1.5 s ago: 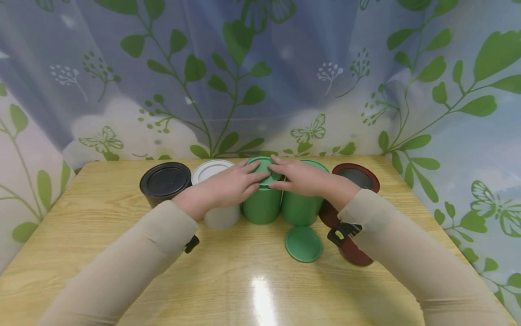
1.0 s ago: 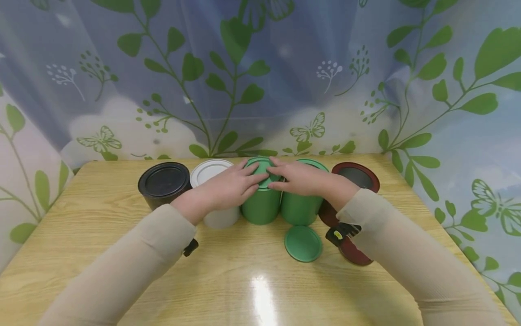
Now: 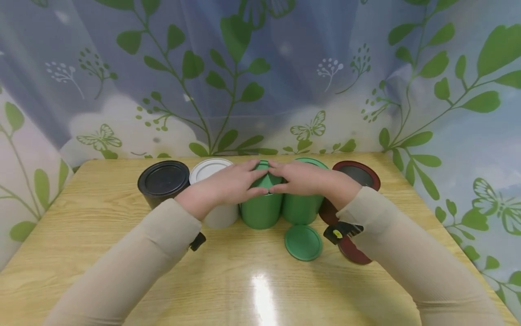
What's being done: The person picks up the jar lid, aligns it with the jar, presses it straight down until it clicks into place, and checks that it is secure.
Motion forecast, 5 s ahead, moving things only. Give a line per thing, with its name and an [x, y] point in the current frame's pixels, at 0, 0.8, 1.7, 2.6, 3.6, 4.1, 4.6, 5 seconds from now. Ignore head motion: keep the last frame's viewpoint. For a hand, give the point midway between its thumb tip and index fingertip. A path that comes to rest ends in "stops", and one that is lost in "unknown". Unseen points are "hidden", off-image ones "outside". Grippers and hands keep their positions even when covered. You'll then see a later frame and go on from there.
left hand: [268, 178] [267, 182] [266, 187] [269, 178] [264, 179] [262, 183] [262, 188] [270, 187]

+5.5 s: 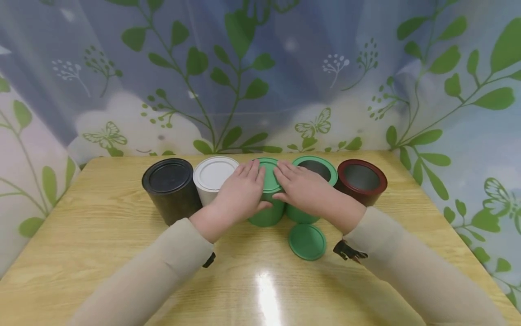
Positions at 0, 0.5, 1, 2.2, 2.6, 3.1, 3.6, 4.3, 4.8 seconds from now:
left hand: [267, 186] [267, 186] [265, 185] [271, 185] [271, 185] [271, 183] [273, 190] [292, 224] [299, 239]
right hand: [274, 183] [273, 183] [268, 184] [272, 183] [271, 181] [271, 180] [289, 196] [312, 223] [313, 235]

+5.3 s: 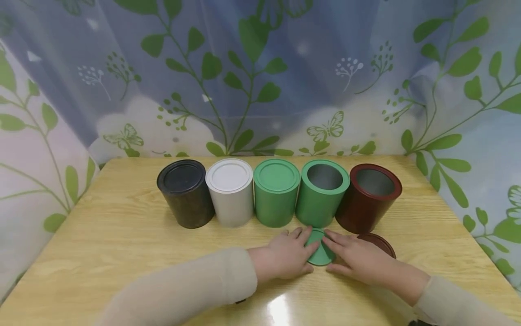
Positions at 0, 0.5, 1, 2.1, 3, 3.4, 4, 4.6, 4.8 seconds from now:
green round jar lid: [319, 247] [318, 248] [318, 241] [329, 190] [326, 176] stops
left hand: [314, 250] [315, 251] [317, 245] [327, 198] unknown
right hand: [321, 248] [317, 249] [321, 243] [332, 195] [329, 177] stops

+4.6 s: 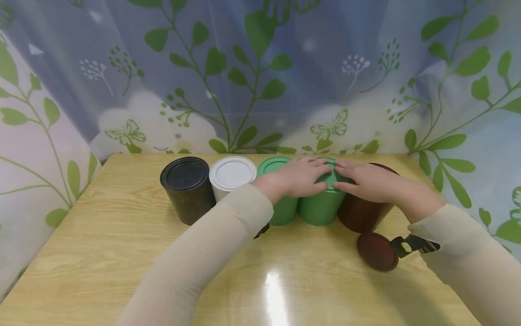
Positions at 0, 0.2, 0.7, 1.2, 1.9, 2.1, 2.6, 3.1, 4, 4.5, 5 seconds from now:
left hand: [328, 176] [328, 176] [326, 176] [322, 185] [328, 187] [327, 188] [327, 188] [326, 190] [328, 189] stops
right hand: [329, 176] [329, 176] [330, 177] [331, 185] [329, 183] [329, 183] [331, 186] [330, 187] [329, 189] [327, 185] [326, 183]

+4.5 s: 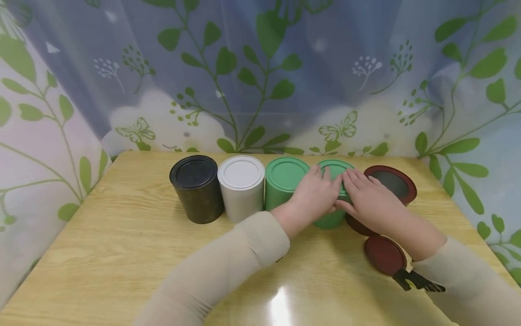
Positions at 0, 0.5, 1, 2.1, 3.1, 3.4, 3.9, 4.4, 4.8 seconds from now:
left hand: [336, 190] [340, 189] [336, 189] [334, 187] [363, 232] [368, 249] [372, 260] [372, 264] [376, 262]
right hand: [335, 187] [334, 184] [335, 184] [335, 187] [386, 210] [401, 218] [389, 242] [382, 252] [379, 255]

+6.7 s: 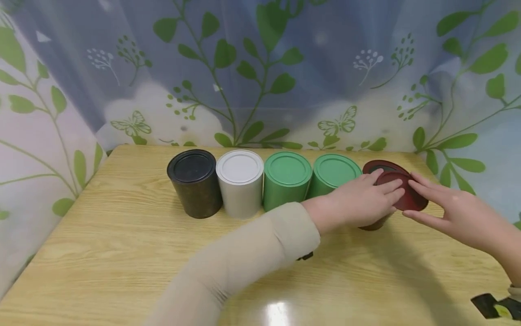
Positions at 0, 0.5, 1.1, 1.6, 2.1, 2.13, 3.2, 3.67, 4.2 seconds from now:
dark red round jar lid: [402, 192] [394, 179] [393, 178] [393, 178] [393, 177] [393, 177] [384, 178] stops
left hand: [393, 201] [388, 184] [388, 182] [387, 182] [386, 182] [386, 182] [387, 186] [384, 190] [381, 186]
right hand: [400, 196] [390, 184] [388, 181] [386, 180] [384, 180] [384, 180] [385, 180] [381, 189] [383, 189]

